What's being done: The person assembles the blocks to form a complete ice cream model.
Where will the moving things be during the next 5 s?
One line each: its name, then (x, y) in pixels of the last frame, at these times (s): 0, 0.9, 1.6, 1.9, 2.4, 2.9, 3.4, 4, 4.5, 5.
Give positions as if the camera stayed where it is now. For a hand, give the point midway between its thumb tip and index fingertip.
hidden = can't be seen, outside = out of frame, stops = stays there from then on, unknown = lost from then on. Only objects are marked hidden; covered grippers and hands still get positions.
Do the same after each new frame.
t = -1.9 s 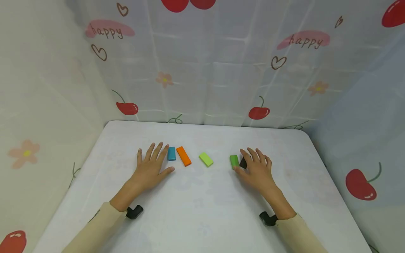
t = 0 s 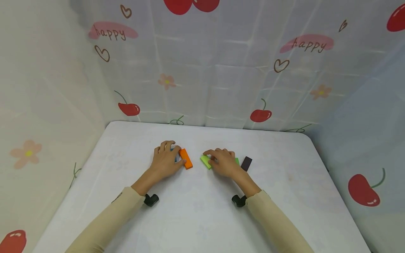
long orange block: (186, 159) (192, 169) (196, 179) (198, 184) (204, 193) (208, 200) stops
light lime-green block: (206, 162) (210, 165) (210, 166) (210, 168) (210, 170) (210, 173) stops
left hand: (184, 155) (191, 165) (197, 175) (199, 179) (205, 189) (209, 195) (209, 196) (208, 185) (204, 170) (205, 173)
right hand: (208, 159) (211, 161) (211, 163) (211, 164) (214, 168) (212, 169) (211, 169) (213, 169) (215, 170) (215, 172)

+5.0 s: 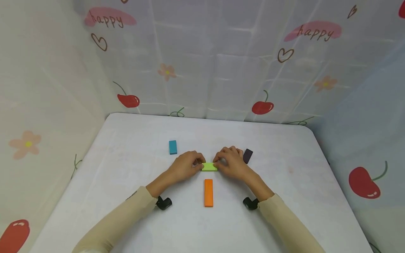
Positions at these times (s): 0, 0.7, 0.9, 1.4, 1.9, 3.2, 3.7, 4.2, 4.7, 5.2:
blue block: (173, 147) (173, 147) (173, 147) (173, 147) (173, 147) (174, 147) (173, 146) (180, 147) (187, 147) (191, 148)
left hand: (206, 166) (205, 171) (205, 172) (205, 174) (205, 174) (176, 144) (174, 144) (180, 145) (186, 145) (191, 144)
right hand: (216, 165) (215, 171) (215, 172) (216, 174) (213, 177) (212, 188) stops

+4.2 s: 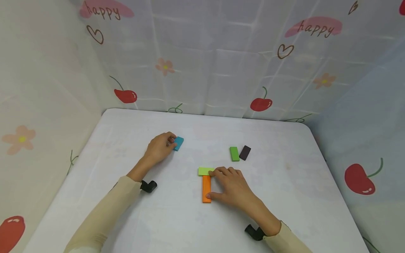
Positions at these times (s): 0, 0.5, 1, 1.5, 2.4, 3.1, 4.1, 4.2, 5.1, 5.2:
blue block: (178, 143) (186, 144) (190, 144) (195, 145) (202, 148) (204, 151) (207, 161) (207, 161) (207, 164) (207, 164)
left hand: (178, 141) (185, 142) (190, 141) (195, 141) (203, 144) (205, 148) (208, 158) (208, 158) (207, 162) (207, 162)

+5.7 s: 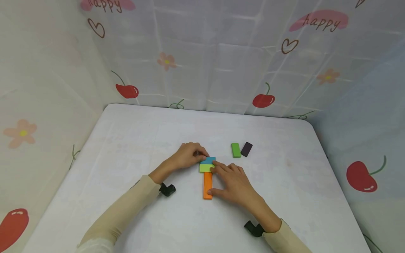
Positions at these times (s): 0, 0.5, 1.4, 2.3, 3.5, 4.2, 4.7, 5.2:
green block: (236, 150) (236, 150) (236, 150) (236, 150) (235, 149) (230, 144) (224, 140) (217, 140)
left hand: (209, 158) (208, 163) (210, 180) stops
right hand: (211, 181) (211, 181) (214, 177) (232, 156) (240, 151) (235, 143) (228, 137) (221, 139)

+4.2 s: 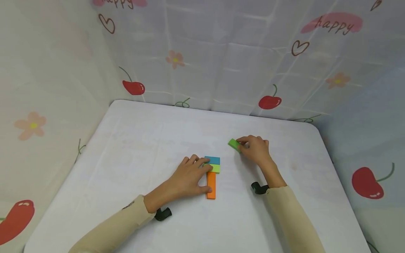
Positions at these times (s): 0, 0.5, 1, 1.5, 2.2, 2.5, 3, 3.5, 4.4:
green block: (235, 145) (229, 140) (222, 140) (218, 141) (214, 142) (214, 144) (213, 147) (212, 149) (212, 152)
right hand: (240, 144) (233, 138) (226, 139) (221, 140) (218, 141) (218, 143) (217, 146) (216, 148) (216, 151)

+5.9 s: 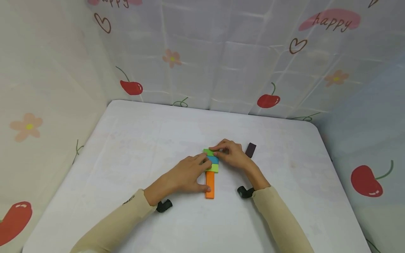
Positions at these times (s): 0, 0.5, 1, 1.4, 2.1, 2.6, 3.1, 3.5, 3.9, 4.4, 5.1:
dark brown block: (250, 150) (250, 150) (250, 151) (250, 150) (253, 151) (249, 149) (241, 143) (235, 139) (231, 137) (224, 135) (215, 133)
right hand: (214, 152) (231, 147) (252, 147) (253, 146) (259, 152) (255, 148) (247, 142) (241, 138) (236, 136) (229, 133) (221, 132)

